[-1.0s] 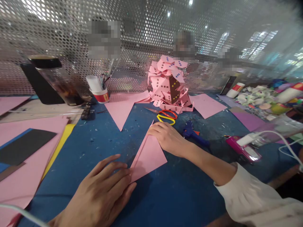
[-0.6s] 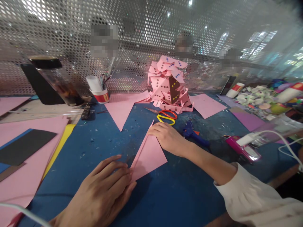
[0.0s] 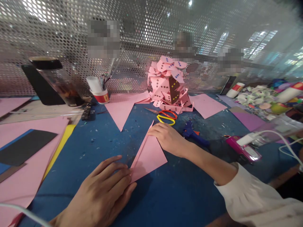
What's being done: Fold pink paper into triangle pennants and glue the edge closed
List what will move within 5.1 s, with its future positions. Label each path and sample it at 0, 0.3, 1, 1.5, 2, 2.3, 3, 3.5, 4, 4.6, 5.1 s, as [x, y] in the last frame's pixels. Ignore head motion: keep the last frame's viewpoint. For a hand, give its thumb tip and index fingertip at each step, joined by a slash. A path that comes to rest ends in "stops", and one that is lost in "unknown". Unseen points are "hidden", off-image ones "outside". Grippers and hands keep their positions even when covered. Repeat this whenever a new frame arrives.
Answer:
left hand: [134, 180]/[138, 180] [134, 179]/[138, 180] [133, 178]/[137, 180] [134, 178]/[137, 181] [134, 179]/[137, 180] [134, 179]/[136, 181] [135, 181]/[135, 186] [134, 181]/[135, 185] [135, 182]/[135, 186] [133, 187]/[133, 190] [128, 202]/[131, 196]
right hand: [155, 136]/[146, 137] [155, 136]/[147, 137] [151, 143]/[143, 144] [144, 160]/[138, 162] [145, 154]/[138, 157] [145, 157]/[138, 160] [141, 166]/[137, 167] [147, 151]/[139, 153] [155, 138]/[146, 138] stops

